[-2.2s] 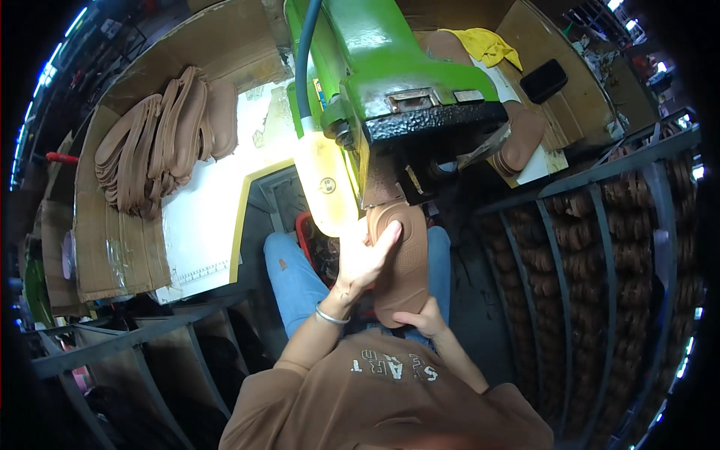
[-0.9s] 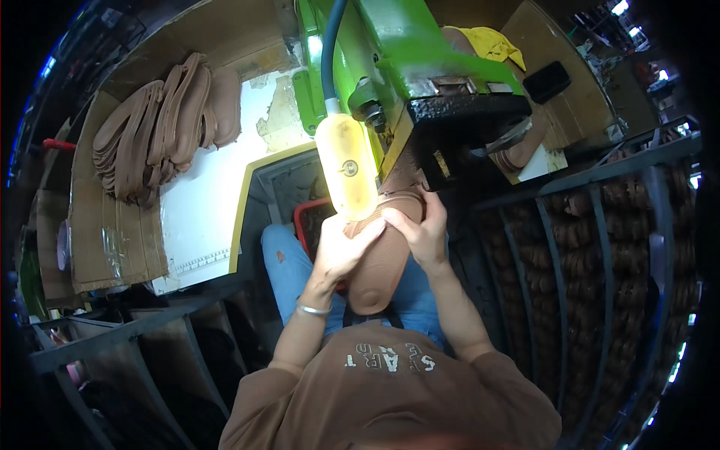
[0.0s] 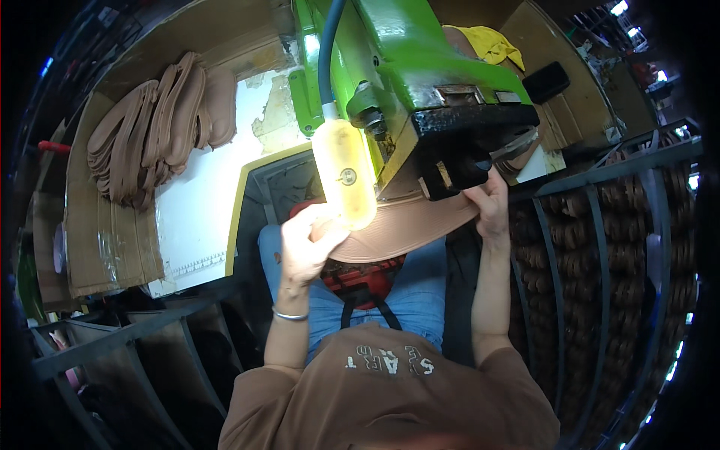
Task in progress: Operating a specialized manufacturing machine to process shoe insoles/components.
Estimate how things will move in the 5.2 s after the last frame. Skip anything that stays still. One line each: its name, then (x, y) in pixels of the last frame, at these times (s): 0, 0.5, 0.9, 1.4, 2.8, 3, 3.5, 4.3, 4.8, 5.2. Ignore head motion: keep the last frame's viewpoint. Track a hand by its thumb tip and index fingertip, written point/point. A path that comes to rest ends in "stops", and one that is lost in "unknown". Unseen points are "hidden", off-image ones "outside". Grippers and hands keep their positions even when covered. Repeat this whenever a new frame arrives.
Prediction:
brown shoe insole: (399, 228) (346, 254) (570, 213) (541, 129) (531, 115) stops
brown shoe insole: hidden hidden hidden hidden (221, 210) (348, 254) (399, 256) (381, 231) (358, 240) (379, 227)
left hand: (347, 229)/(339, 209) (302, 285)/(284, 282) (309, 223)/(305, 208) (195, 129)/(185, 125) (190, 230)/(166, 225) (325, 230)/(302, 207) (407, 227)/(404, 219) (328, 234)/(322, 215) (300, 266)/(296, 255) (336, 231)/(333, 213)
right hand: (465, 182)/(465, 168) (368, 217)/(384, 173) (523, 186)/(535, 177) (509, 155)/(532, 167) (390, 233)/(394, 199) (384, 275)/(377, 246) (392, 307)/(391, 287) (445, 192)/(450, 176) (408, 209)/(417, 190) (453, 186)/(459, 180)

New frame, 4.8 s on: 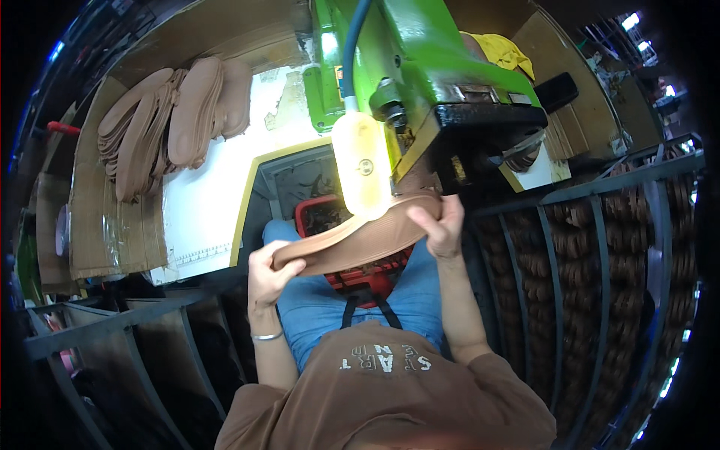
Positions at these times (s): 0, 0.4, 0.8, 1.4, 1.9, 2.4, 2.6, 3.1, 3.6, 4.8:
brown shoe insole: (362, 238) (383, 226) (344, 249) (408, 260) (414, 228) (368, 241) (422, 225) (350, 247) (430, 232) (540, 122)
brown shoe insole: (195, 110) (195, 110) (195, 110) (195, 110) (195, 110) (195, 110) (195, 110) (195, 110) (195, 110) (360, 252)
left hand: (304, 262)/(300, 251) (342, 227)/(339, 210) (288, 272)/(286, 263) (397, 226)/(394, 210) (354, 234)/(349, 217) (313, 258)/(305, 249) (376, 234)/(369, 218) (292, 263)/(286, 257) (343, 256)/(339, 232) (327, 268)/(323, 231)
right hand: (413, 209)/(422, 191) (457, 189)/(463, 183) (388, 214)/(395, 190) (409, 314)/(406, 295) (474, 201)/(474, 192) (424, 209)/(430, 197) (492, 191)/(489, 188) (405, 212)/(407, 201) (455, 204)/(464, 184) (404, 261)/(397, 235)

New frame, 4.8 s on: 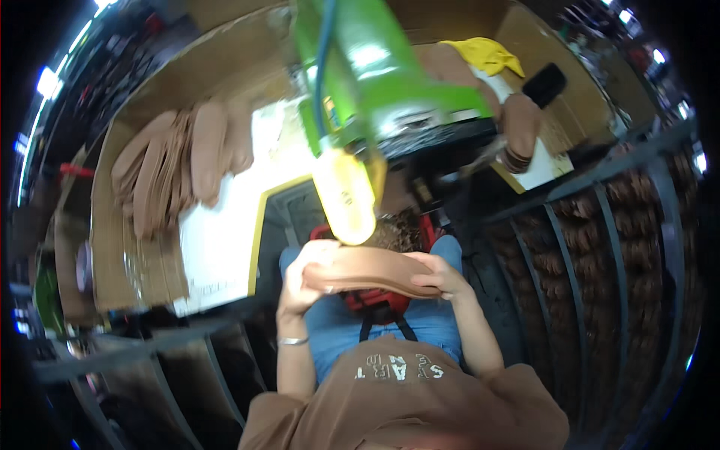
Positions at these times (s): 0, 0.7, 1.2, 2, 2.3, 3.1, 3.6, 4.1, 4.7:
brown shoe insole: (371, 271) (416, 275) (421, 237) (394, 266) (413, 271) (360, 255) (389, 273) (556, 114) (519, 113)
brown shoe insole: (208, 150) (208, 150) (208, 150) (208, 150) (208, 150) (208, 150) (208, 150) (201, 148) (362, 272)
left hand: (338, 289)/(331, 255) (397, 246)/(395, 238) (374, 247)/(369, 236) (396, 243)/(392, 226) (393, 246)/(388, 227) (304, 254)/(302, 237) (388, 323)/(384, 309) (213, 179)/(189, 178) (337, 289)/(340, 275)
right hand: (413, 275)/(406, 251) (434, 327)/(431, 306) (491, 212)/(493, 199) (403, 231)/(411, 211) (445, 314)/(446, 303) (425, 216)/(426, 198) (378, 236)/(397, 194) (556, 147)/(568, 143) (426, 261)/(413, 259)

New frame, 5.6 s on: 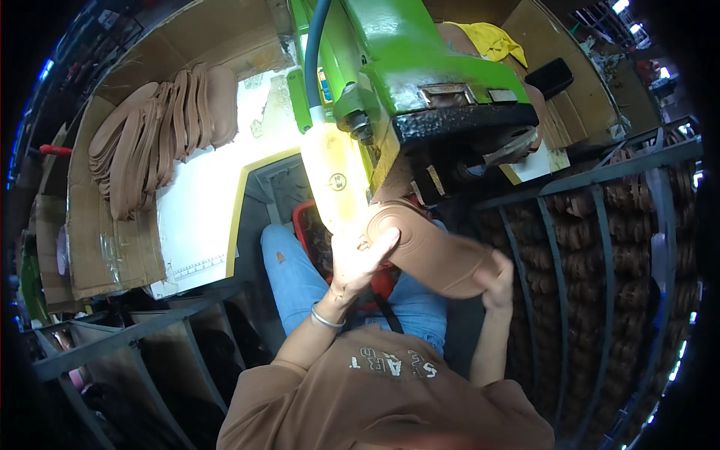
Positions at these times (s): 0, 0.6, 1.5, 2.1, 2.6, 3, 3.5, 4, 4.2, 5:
brown shoe insole: (431, 252) (357, 235) (409, 262) (437, 228) (418, 229) (343, 248) (387, 251) (364, 257) (367, 259) (360, 260)
left hand: (395, 232)/(393, 215) (309, 251)/(306, 226) (386, 231)/(381, 215) (392, 232)/(386, 214) (363, 242)/(356, 220) (285, 264)/(279, 262) (394, 296)/(392, 280) (341, 253)/(328, 256) (350, 270)/(339, 277) (359, 244)/(346, 234)
right hand: (475, 273)/(477, 256) (437, 197)/(442, 176) (434, 310)/(433, 296) (492, 231)/(491, 221) (483, 190)/(482, 184) (390, 216)/(398, 173) (372, 225)/(394, 187) (398, 215)/(423, 201) (371, 218)/(399, 193) (379, 214)/(403, 200)

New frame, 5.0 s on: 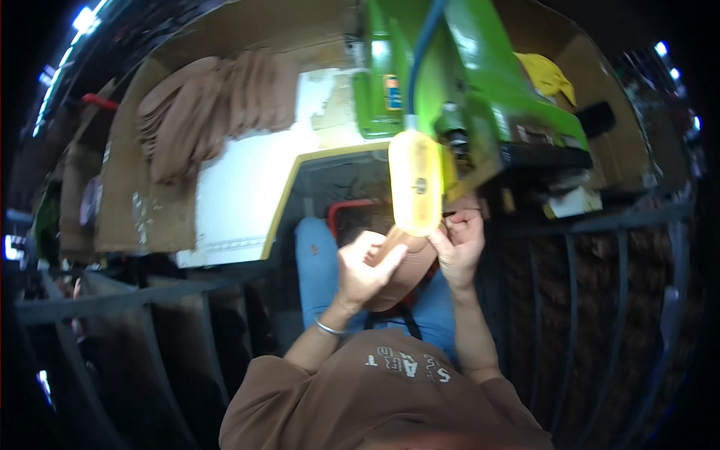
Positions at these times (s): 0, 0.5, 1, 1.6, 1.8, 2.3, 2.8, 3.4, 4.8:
brown shoe insole: (403, 265) (578, 192) (539, 131) hidden hidden hidden hidden hidden hidden
brown shoe insole: (175, 126) (179, 124) (231, 156) (442, 260) (437, 270) (476, 241) (391, 253) (423, 243) (446, 245)
left hand: (402, 251)/(391, 240) (174, 153)/(154, 153) (198, 196)/(175, 188) (452, 235)/(448, 224) (442, 244)/(441, 228) (426, 240)/(421, 224) (331, 256)/(331, 244) (378, 233)/(375, 217) (395, 244)/(390, 224)
right hand: (426, 226)/(449, 217) (573, 267)/(571, 259) (513, 172)/(513, 168) (411, 312)/(416, 294) (427, 321)/(429, 304) (532, 221)/(535, 206) (456, 225)/(461, 201) (484, 217)/(489, 215) (504, 230)/(506, 216)

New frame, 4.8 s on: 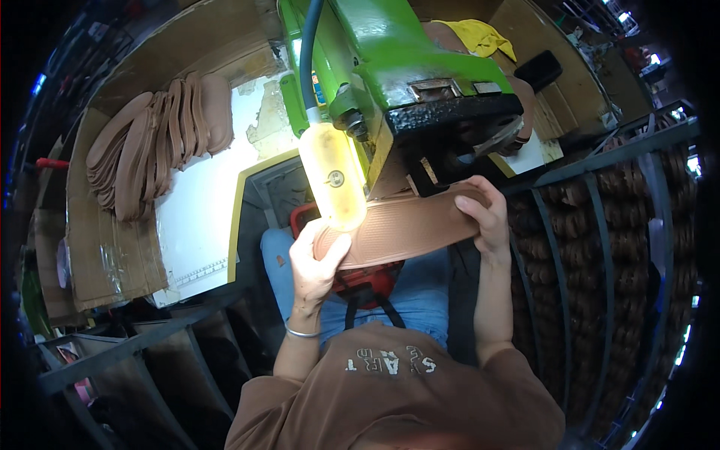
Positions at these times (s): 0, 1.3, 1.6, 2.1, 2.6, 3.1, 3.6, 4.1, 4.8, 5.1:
brown shoe insole: (399, 227) (367, 258) (394, 235) (351, 247) (486, 218) (492, 95) hidden hidden hidden hidden
brown shoe insole: (133, 162) (133, 162) (133, 162) (133, 162) (126, 161) (141, 160) (385, 265) (397, 262) (382, 228) (347, 248)
left hand: (348, 237)/(339, 218) (354, 301)/(351, 287) (354, 247)/(345, 237) (313, 238)/(301, 235) (128, 196)/(104, 205) (125, 201)/(94, 197) (377, 262)/(366, 211) (391, 220)/(387, 211) (331, 242)/(324, 222) (297, 283)/(298, 268)
right hand: (459, 199)/(460, 184) (371, 214)/(377, 201) (442, 208)/(445, 201) (414, 197)/(416, 194) (550, 214)/(544, 206) (501, 124)/(479, 118) (397, 300)/(397, 276) (402, 310)/(398, 288) (450, 200)/(454, 186) (402, 212)/(407, 193)

